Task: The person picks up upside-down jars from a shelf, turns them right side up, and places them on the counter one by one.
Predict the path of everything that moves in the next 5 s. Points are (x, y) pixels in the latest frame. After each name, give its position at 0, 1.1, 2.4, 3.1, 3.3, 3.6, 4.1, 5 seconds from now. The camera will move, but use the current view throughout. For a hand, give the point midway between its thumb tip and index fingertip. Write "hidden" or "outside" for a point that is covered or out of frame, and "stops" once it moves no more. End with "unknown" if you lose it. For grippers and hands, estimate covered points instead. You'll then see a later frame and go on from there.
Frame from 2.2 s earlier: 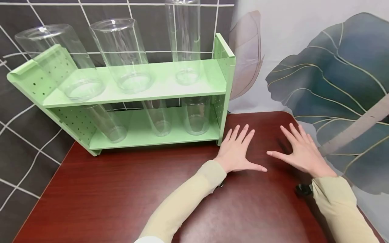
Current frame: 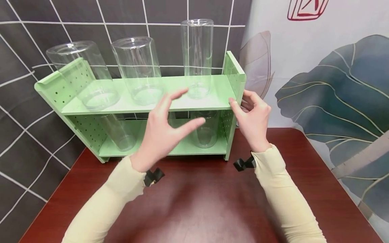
narrow clear plastic jar: (198, 59) (198, 59) (188, 65) (185, 115) (193, 134) (205, 157) (212, 166) (216, 176)
left hand: (198, 105) (197, 71) (193, 82) (192, 132) (197, 150) (203, 167) (207, 175) (214, 179)
right hand: (236, 95) (237, 96) (236, 95) (236, 96) (236, 96) (239, 108) (239, 145) (226, 176)

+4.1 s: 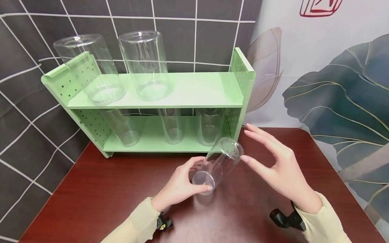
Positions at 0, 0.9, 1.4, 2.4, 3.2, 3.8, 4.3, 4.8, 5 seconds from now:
narrow clear plastic jar: (218, 165) (221, 175) (223, 168) (247, 150) (284, 128) (260, 119) stops
left hand: (212, 174) (218, 178) (193, 156) (76, 113) (74, 110) stops
right hand: (247, 145) (231, 176) (233, 173) (254, 159) (286, 139) (265, 122) (265, 124) (281, 105) (290, 88)

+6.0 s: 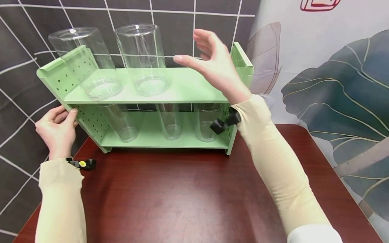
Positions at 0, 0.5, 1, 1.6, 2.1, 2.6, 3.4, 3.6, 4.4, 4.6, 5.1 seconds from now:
wide clear plastic jar: (144, 60) (144, 60) (143, 61) (155, 65) (164, 78) (172, 106) (216, 136) (220, 143) (229, 149) (227, 150) (222, 152)
left hand: (74, 106) (74, 106) (74, 106) (74, 107) (74, 107) (74, 107) (65, 114) (78, 118) (195, 160) (209, 169) (211, 168)
right hand: (188, 43) (161, 59) (156, 64) (166, 70) (176, 85) (186, 121) (225, 153) (229, 156) (235, 155) (232, 157) (226, 161)

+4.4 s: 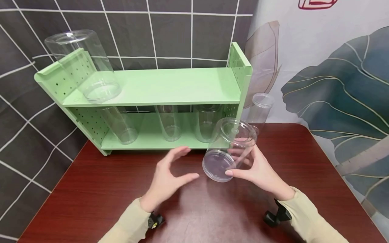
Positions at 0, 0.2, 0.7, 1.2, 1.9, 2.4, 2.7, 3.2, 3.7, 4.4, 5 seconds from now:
wide clear plastic jar: (229, 149) (227, 151) (222, 153) (201, 151) (178, 155) (153, 153) (134, 151) (94, 154) (85, 157) stops
left hand: (195, 161) (209, 170) (211, 169) (187, 161) (165, 154) (150, 151) (129, 148) (88, 147) (73, 149) (67, 120) (88, 86)
right hand: (235, 156) (232, 157) (226, 161) (250, 135) (244, 99) (243, 92) stops

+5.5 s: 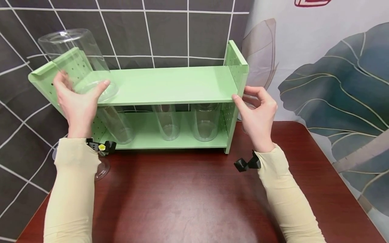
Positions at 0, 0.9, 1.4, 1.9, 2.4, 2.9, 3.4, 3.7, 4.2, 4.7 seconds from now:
wide clear plastic jar: (80, 65) (84, 66) (94, 78) (107, 98) (138, 120) (168, 142) (191, 161) (196, 163) (201, 172) (203, 172)
left hand: (86, 75) (95, 78) (107, 92) (118, 114) (142, 134) (167, 151) (187, 163) (195, 170) (200, 171) (188, 158)
right hand: (240, 92) (241, 91) (241, 91) (240, 91) (240, 91) (240, 92) (239, 113) (215, 148) (207, 173) (211, 174)

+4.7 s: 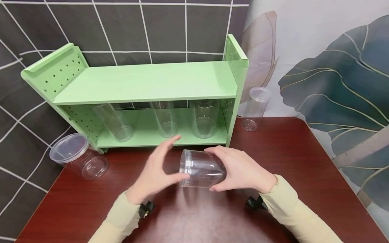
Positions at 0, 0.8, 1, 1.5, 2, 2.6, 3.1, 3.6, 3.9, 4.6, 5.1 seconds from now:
wide clear plastic jar: (202, 169) (206, 164) (206, 166) (208, 162) (214, 158) (234, 142) (275, 118) (308, 97) (300, 100) (281, 111) (281, 112)
left hand: (187, 155) (75, 106) (41, 100) (51, 99) (54, 94) stops
right hand: (210, 171) (213, 167) (215, 168) (217, 165) (221, 161) (239, 147) (277, 124) (310, 101) (302, 103) (287, 113) (290, 113)

